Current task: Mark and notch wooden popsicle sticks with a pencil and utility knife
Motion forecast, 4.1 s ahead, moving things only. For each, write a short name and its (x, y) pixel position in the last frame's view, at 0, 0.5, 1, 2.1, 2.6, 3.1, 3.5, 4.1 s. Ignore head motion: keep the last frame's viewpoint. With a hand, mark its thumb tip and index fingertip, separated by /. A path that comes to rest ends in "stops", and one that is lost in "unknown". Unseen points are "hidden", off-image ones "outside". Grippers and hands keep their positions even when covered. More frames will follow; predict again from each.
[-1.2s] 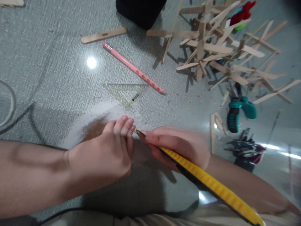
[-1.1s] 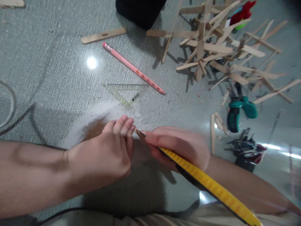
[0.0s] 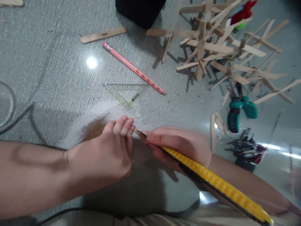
yellow utility knife: (198, 171) (199, 173) (197, 174) (199, 173) (221, 162) (211, 163) (203, 168) (200, 168)
left hand: (125, 146)/(132, 129) (126, 145)/(131, 129) (126, 146)/(132, 129) (126, 146)/(132, 129) (134, 163)/(128, 158) (125, 130)/(120, 133) (119, 147)/(128, 132) (121, 143)/(127, 133)
right hand: (153, 147)/(147, 145) (154, 147)/(147, 147) (153, 149)/(147, 150) (152, 147)/(151, 148) (166, 137)/(166, 132) (153, 140)/(149, 139) (150, 143)/(144, 143) (150, 144)/(144, 144)

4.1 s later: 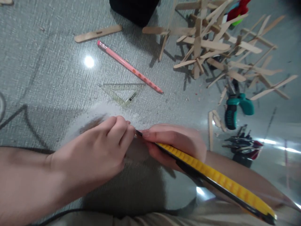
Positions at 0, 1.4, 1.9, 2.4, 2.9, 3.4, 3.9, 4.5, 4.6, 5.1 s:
yellow utility knife: (198, 168) (195, 168) (196, 168) (192, 172) (194, 169) (197, 170) (189, 172) (190, 172) (188, 173) (191, 175)
left hand: (119, 144)/(125, 133) (120, 144)/(126, 134) (120, 144)/(128, 131) (122, 144)/(125, 134) (125, 144)/(127, 134) (122, 142)/(127, 130) (121, 143)/(126, 132) (121, 145)/(126, 134) (120, 144)/(126, 133) (123, 145)/(122, 137)

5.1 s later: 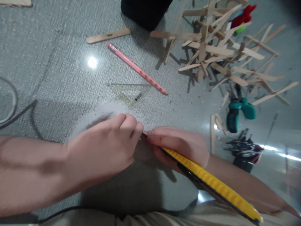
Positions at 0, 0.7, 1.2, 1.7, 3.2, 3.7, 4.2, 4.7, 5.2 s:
yellow utility knife: (195, 172) (180, 182) (176, 182) (171, 178) (176, 176) (178, 176) (188, 173) (222, 150) (175, 160)
wooden popsicle stick: hidden hidden (139, 130) (139, 129) (138, 130) (138, 129) (139, 129) (141, 130) (149, 130)
left hand: (127, 143)/(126, 136) (127, 143)/(124, 137) (132, 147)/(134, 129) (130, 148)/(134, 130) (129, 140)/(130, 132) (128, 142)/(131, 132) (127, 142)/(130, 132) (132, 142)/(142, 130) (139, 132)/(136, 131)
right hand: (153, 147)/(147, 145) (149, 151)/(137, 149) (149, 153)/(147, 155) (144, 150)/(141, 151) (154, 155)/(143, 147) (152, 153)/(142, 147) (155, 151)/(147, 150) (167, 131)/(164, 125) (164, 137)/(152, 133)

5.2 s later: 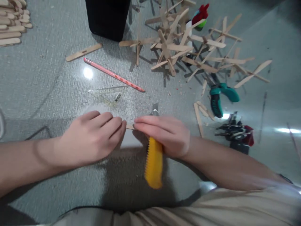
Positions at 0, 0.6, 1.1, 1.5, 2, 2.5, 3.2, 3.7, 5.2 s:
yellow utility knife: (154, 149) (154, 145) outside hidden hidden hidden outside (242, 161) (147, 181)
wooden popsicle stick: (130, 126) (144, 124) (240, 196) outside hidden hidden outside (102, 158) (101, 135)
left hand: (121, 129)/(120, 129) (134, 124)/(132, 123) (205, 112)/(196, 104) outside/(229, 216) unknown
right hand: (143, 130)/(133, 129) (150, 129)/(145, 125) (253, 221)/(231, 199) outside/(208, 219) unknown

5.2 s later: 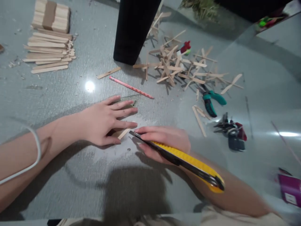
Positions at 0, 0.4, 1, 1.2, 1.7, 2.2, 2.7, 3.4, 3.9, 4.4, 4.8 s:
yellow utility knife: (174, 156) (170, 151) (166, 144) (167, 144) (172, 142) (172, 141) (175, 138) (192, 89) (174, 98) (171, 85) (171, 85)
wooden popsicle stick: (124, 133) (124, 134) (126, 134) (124, 132) (121, 129) (123, 134) (127, 128) (127, 128) (123, 122) (126, 123) (127, 122)
pink pencil: (132, 88) (132, 88) (132, 88) (132, 88) (132, 88) (132, 88) (132, 88) (132, 88) (132, 88) (150, 64) (168, 117)
left hand: (120, 143)/(138, 129) (119, 143)/(140, 130) (122, 143)/(136, 126) (122, 143)/(130, 126) (121, 123)/(122, 129) (122, 126)/(122, 131) (125, 127)/(122, 131) (125, 136)/(130, 124) (120, 122)/(131, 117) (122, 127)/(122, 126) (123, 122)/(123, 126)

